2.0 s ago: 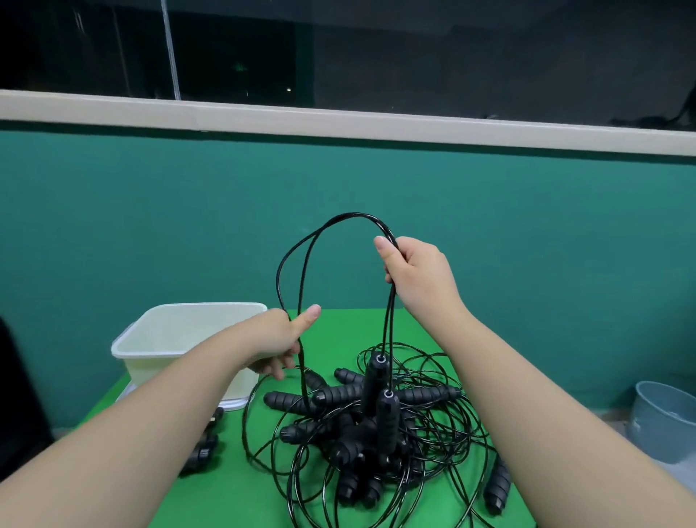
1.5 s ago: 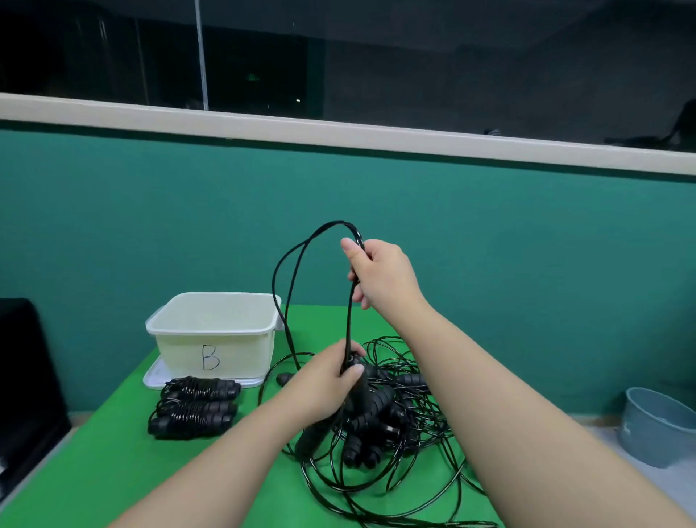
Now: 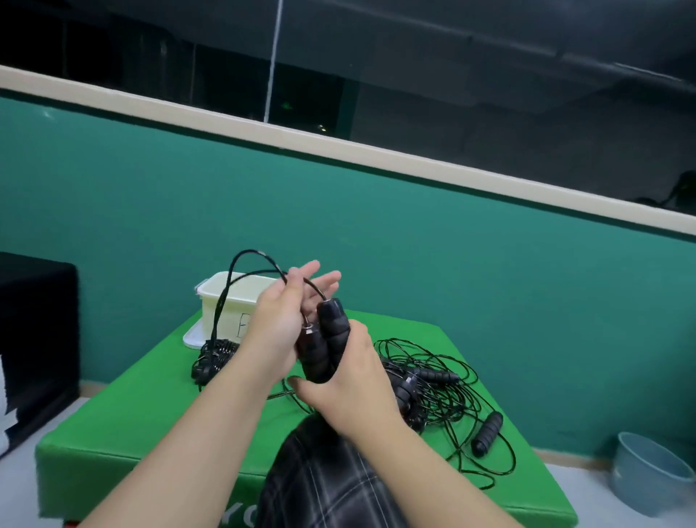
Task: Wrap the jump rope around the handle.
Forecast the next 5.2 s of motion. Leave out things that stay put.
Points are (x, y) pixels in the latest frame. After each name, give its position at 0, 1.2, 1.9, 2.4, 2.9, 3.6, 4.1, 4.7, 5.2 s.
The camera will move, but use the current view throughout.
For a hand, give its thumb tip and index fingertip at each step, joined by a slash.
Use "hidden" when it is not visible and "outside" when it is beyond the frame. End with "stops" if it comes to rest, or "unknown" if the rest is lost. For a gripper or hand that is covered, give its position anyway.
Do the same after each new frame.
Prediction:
black jump rope with foam handles: (326, 351) (384, 389) (346, 407) (356, 382) (385, 379) (371, 397) (328, 426) (275, 396) (328, 395)
left hand: (296, 271)/(321, 267) (379, 315)/(342, 340) (315, 349)/(280, 377) (331, 372)/(323, 388) (353, 426)/(362, 391) (296, 360)/(286, 362) (317, 321)/(319, 348) (345, 385)/(337, 406) (336, 424)/(341, 442)
right hand: (290, 379)/(330, 331) (371, 422)/(387, 391) (347, 437)/(342, 387) (338, 406)/(351, 385) (358, 394)/(366, 391) (351, 414)/(362, 403) (330, 445)/(333, 404) (321, 424)/(327, 390) (330, 415)/(341, 394)

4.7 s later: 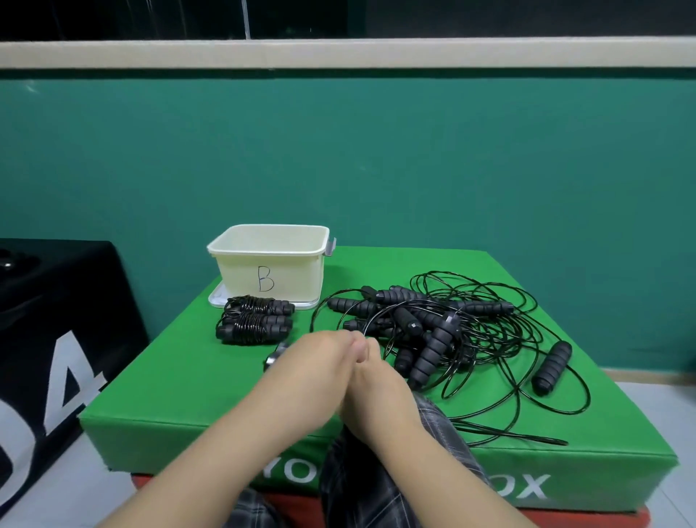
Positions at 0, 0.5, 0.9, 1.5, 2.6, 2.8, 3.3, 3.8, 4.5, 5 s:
black jump rope with foam handles: (281, 355) (345, 347) (325, 353) (360, 336) (343, 351) (334, 357) (348, 348) (356, 341) (355, 344) (353, 350)
left hand: (358, 336)/(351, 363) (352, 383)/(362, 401) (365, 352)/(351, 374) (359, 388)/(342, 415) (335, 356)/(313, 401) (329, 361)/(305, 407) (350, 377)/(345, 391) (354, 376)/(364, 370) (354, 359)/(353, 363) (350, 365)/(352, 377)
right hand: (344, 379)/(347, 339) (353, 368)/(364, 343) (359, 362)/(362, 347) (355, 357)/(368, 341) (336, 364)/(354, 346) (322, 392)/(354, 337) (352, 373)/(363, 328) (355, 362)/(369, 326) (361, 357)/(363, 342) (372, 348)/(374, 337)

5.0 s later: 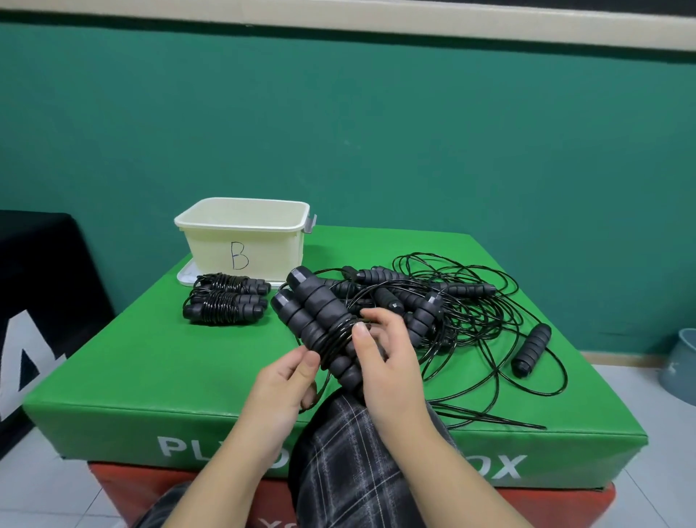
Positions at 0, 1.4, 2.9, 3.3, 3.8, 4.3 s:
black jump rope with foam handles: (327, 330) (335, 312) (333, 321) (319, 322) stops
left hand: (323, 346)/(327, 359) (309, 359)/(326, 344) (307, 326)/(317, 310) (332, 314)/(303, 351) (330, 342)/(295, 374) (319, 349)/(301, 366)
right hand: (348, 328)/(351, 315) (342, 332)/(350, 312) (329, 346)/(335, 299) (320, 357)/(343, 303) (315, 356)/(329, 296) (306, 363)/(326, 323)

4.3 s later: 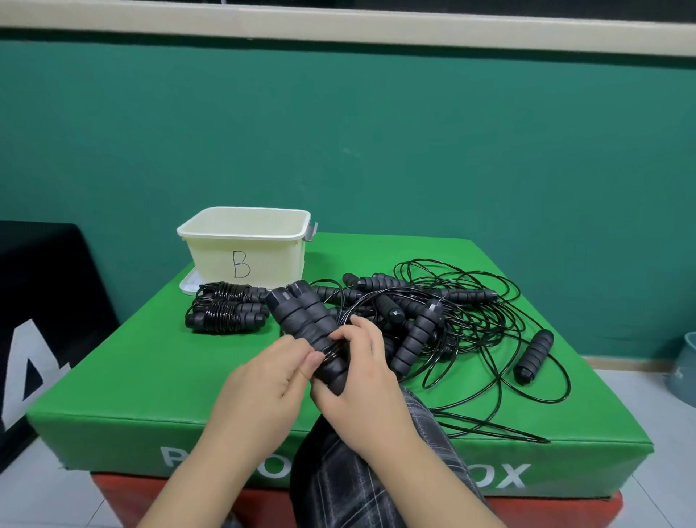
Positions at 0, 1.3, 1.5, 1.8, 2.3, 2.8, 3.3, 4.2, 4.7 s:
black jump rope with foam handles: (314, 333) (332, 331) (333, 330) (322, 329) (325, 326) (328, 334) (311, 331) (332, 326) (325, 334)
left hand: (319, 358)/(301, 375) (324, 356)/(332, 352) (324, 355)/(326, 368) (315, 351)/(301, 391) (330, 346)/(313, 370) (315, 350)/(306, 348) (322, 344)/(315, 353) (309, 356)/(316, 322) (305, 344)/(328, 336)
right hand: (307, 372)/(326, 332) (327, 360)/(335, 328) (345, 348)/(341, 326) (355, 337)/(345, 312) (310, 371)/(355, 306) (328, 362)/(333, 327) (336, 349)/(337, 331) (325, 354)/(343, 310) (327, 356)/(329, 359)

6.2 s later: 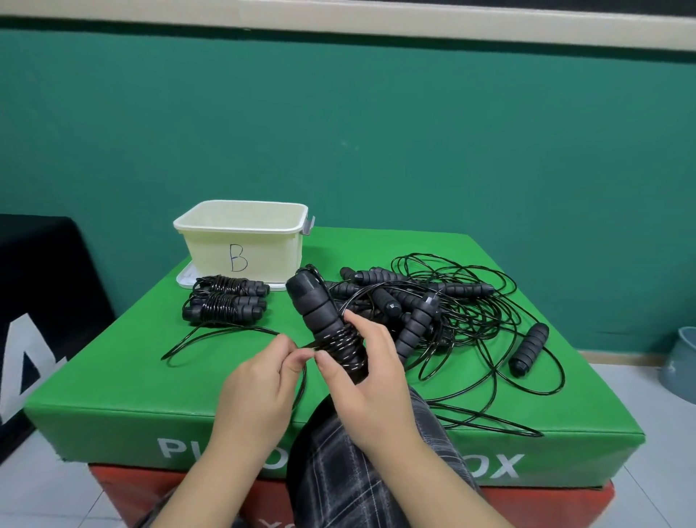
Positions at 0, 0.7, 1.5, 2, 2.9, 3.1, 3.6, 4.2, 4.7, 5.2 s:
black jump rope with foam handles: (332, 330) (309, 340) (328, 328) (312, 343) (318, 336) (330, 331) (306, 353) (318, 339) (327, 338) (311, 347)
left hand: (304, 346)/(290, 377) (305, 340)/(298, 349) (298, 352)/(315, 346) (293, 357)/(315, 346) (306, 345)/(306, 346) (296, 346)/(314, 338) (281, 353)/(302, 351) (300, 353)/(312, 362) (285, 351)/(297, 347) (287, 376)/(300, 343)
right hand: (320, 354)/(336, 311) (326, 344)/(329, 328) (314, 353)/(339, 303) (314, 364)/(319, 326) (303, 365)/(323, 305) (313, 362)/(334, 310) (306, 373)/(307, 323) (303, 362)/(340, 312) (318, 361)/(335, 306) (325, 359)/(321, 318)

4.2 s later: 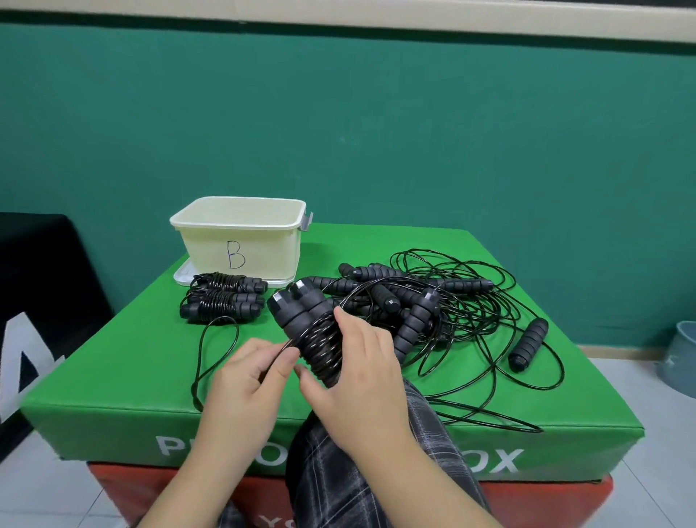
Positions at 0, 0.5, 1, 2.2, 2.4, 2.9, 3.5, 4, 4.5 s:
black jump rope with foam handles: (316, 336) (326, 335) (309, 345) (311, 340) (309, 343) (302, 334) (314, 338) (300, 352) (297, 350)
left hand: (298, 350)/(310, 360) (283, 348)/(295, 345) (284, 374)/(298, 340) (284, 340)/(287, 340) (272, 356)/(304, 331) (285, 348)/(281, 368) (286, 346)/(278, 368) (270, 360)/(297, 327) (274, 344)/(281, 377)
right hand: (301, 360)/(339, 308) (316, 358)/(333, 303) (323, 356)/(319, 315) (304, 366)/(319, 314) (309, 367)/(315, 325) (335, 337)/(325, 303) (300, 360)/(335, 306) (305, 369)/(310, 324) (321, 346)/(309, 324)

